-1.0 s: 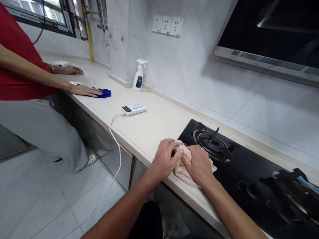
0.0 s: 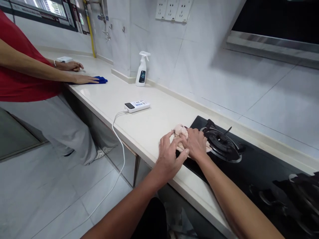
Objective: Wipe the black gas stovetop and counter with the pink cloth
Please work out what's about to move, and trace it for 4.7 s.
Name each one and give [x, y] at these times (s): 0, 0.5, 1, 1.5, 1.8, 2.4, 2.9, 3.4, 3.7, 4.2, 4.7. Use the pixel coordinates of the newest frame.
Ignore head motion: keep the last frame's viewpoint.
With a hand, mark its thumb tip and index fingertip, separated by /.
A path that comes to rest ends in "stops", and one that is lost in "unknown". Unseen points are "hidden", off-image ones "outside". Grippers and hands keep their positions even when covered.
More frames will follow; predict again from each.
pink cloth: [185, 139] [188, 163] [182, 162] [181, 137] [181, 130] [171, 146] [173, 163] [243, 237] [235, 228] [223, 215] [192, 189]
left hand: [186, 151]/[186, 142] [185, 150]/[185, 149] [174, 140]/[172, 142] [173, 142]/[174, 133] [171, 139]/[169, 129] [164, 131]/[165, 131] [166, 132]/[165, 134] [169, 137]/[167, 137] [169, 139]/[167, 138] stops
right hand: [182, 135]/[186, 133] [178, 162]/[179, 152] [177, 158]/[176, 151] [178, 131]/[179, 130] [177, 125]/[179, 124] [159, 145]/[161, 137] [164, 169]/[167, 160] outside/[239, 235] unknown

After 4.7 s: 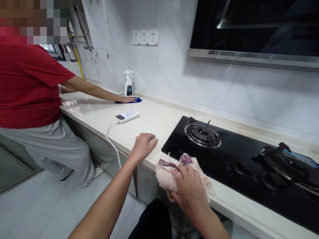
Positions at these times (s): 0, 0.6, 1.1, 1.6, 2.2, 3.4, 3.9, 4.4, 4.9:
pink cloth: [180, 176] [223, 201] [231, 206] [240, 210] [203, 189] [209, 194] [262, 222] [224, 187] [194, 158]
right hand: [170, 189]/[171, 171] [224, 216]/[218, 201] unknown

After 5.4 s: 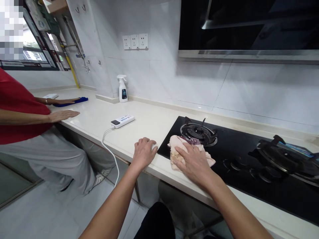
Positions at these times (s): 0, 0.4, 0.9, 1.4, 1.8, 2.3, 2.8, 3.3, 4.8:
pink cloth: [188, 154] [224, 179] [293, 207] [250, 190] [222, 180] [193, 169] [195, 173] [197, 175] [191, 147]
left hand: [156, 147]/[156, 144] [156, 146]/[156, 144] [156, 146]/[156, 144] [156, 146]/[156, 144] [156, 146]/[156, 144] [156, 147]/[156, 144] [157, 145]/[158, 145] [193, 165]/[196, 159] [196, 142]/[191, 137]
right hand: [176, 160]/[176, 149] [216, 189]/[211, 175] [299, 217]/[286, 194] unknown

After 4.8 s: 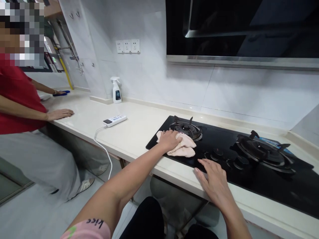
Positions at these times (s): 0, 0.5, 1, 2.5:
pink cloth: [178, 144] [174, 152] [173, 148] [168, 149]
left hand: [181, 139]/[178, 135] [176, 153]/[175, 143] [178, 145]/[176, 138] [171, 149]/[171, 140]

